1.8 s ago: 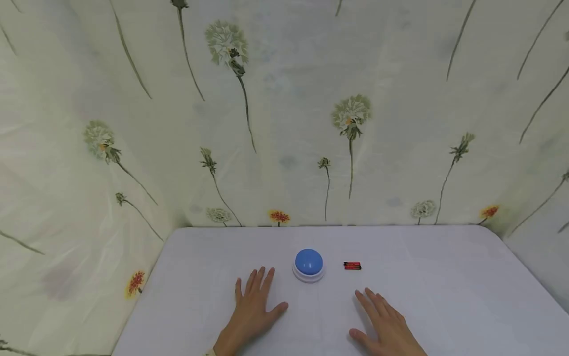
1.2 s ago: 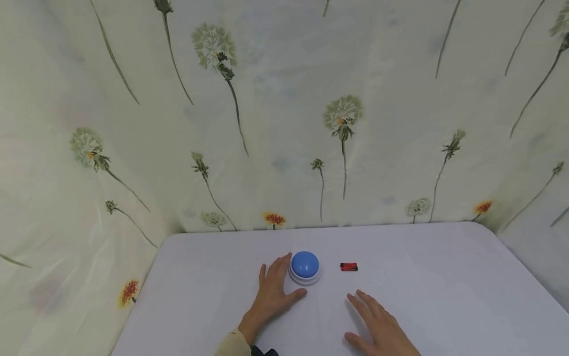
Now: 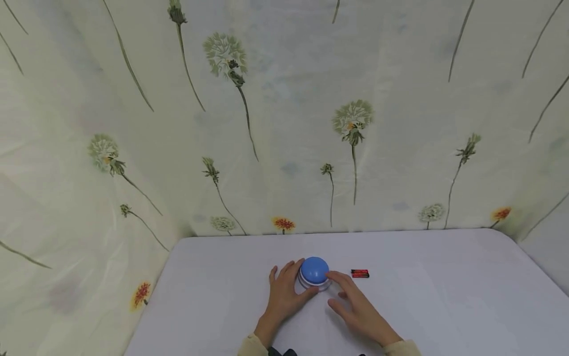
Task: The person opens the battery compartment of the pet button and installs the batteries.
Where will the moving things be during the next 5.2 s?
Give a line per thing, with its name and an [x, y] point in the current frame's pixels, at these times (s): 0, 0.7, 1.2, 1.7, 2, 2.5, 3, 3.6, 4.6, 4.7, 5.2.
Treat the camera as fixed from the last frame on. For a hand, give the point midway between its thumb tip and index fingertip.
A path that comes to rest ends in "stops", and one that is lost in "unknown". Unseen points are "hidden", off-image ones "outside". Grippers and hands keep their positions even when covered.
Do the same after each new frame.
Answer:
right hand: [337, 283] [327, 272] [326, 272] [328, 272] [326, 273] [326, 271] [331, 268] [329, 275] [332, 267] stops

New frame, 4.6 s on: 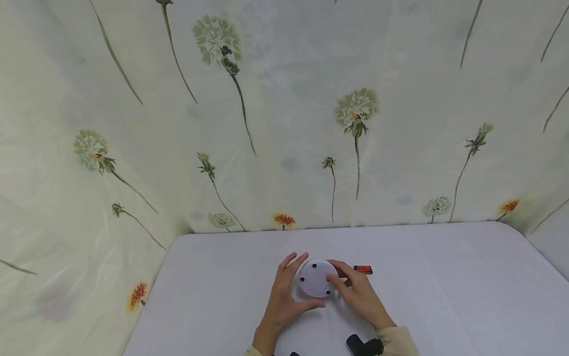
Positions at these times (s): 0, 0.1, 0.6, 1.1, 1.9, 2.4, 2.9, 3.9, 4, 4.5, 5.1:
right hand: [335, 266] [335, 266] [336, 264] [333, 267] [335, 269] [335, 270] [328, 281] [329, 288] [329, 288] [331, 286] [331, 291]

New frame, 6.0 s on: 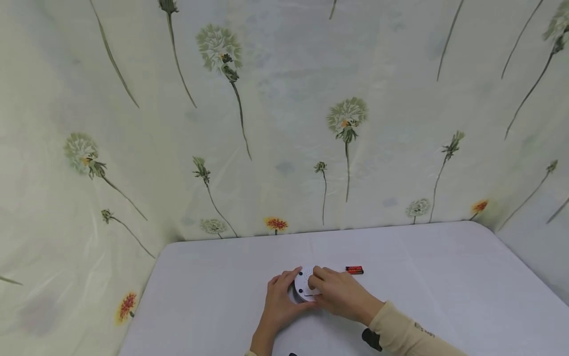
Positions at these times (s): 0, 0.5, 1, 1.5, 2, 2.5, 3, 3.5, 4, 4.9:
white battery cover: [308, 291] [308, 291] [310, 293] [312, 297] [322, 307] [329, 322] [329, 324] [335, 324] stops
right hand: [323, 290] [326, 293] [328, 295] [332, 301] [339, 311] [348, 323] [344, 315] [364, 271] stops

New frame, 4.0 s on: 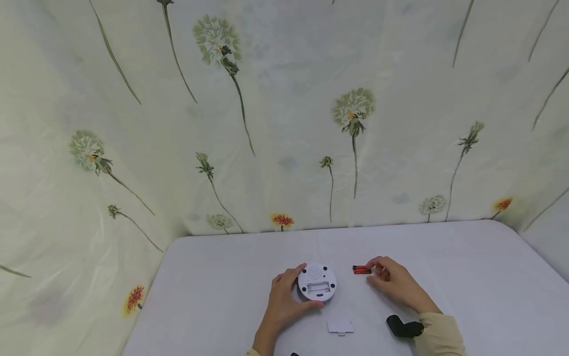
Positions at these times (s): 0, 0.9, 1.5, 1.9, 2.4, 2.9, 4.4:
red and black battery: [362, 272] [362, 272] [359, 266] [356, 267] [346, 269] [341, 271] [330, 284]
right hand: [375, 270] [375, 269] [371, 266] [369, 265] [360, 266] [355, 270] [344, 279]

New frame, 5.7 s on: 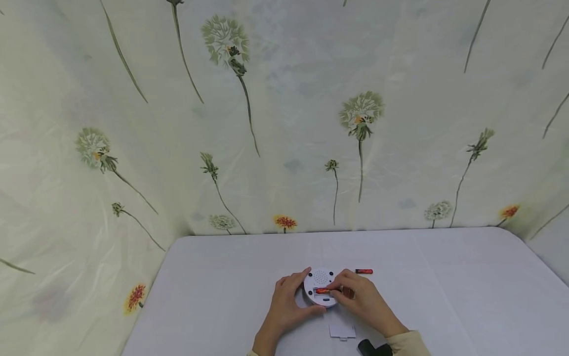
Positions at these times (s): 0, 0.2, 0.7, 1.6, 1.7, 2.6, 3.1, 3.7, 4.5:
right hand: [338, 288] [338, 287] [337, 287] [335, 288] [332, 289] [366, 269] [365, 271] [365, 276] [360, 274]

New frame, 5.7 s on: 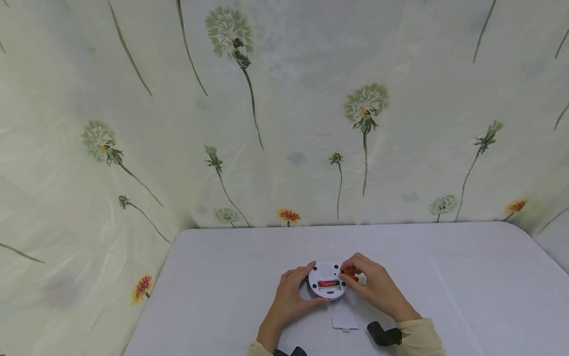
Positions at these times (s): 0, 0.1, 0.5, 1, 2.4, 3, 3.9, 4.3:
red and black battery: [350, 276] [348, 275] [340, 277] hidden hidden [332, 289] stops
right hand: [349, 272] [348, 272] [343, 275] [337, 279] [328, 282] [329, 272] stops

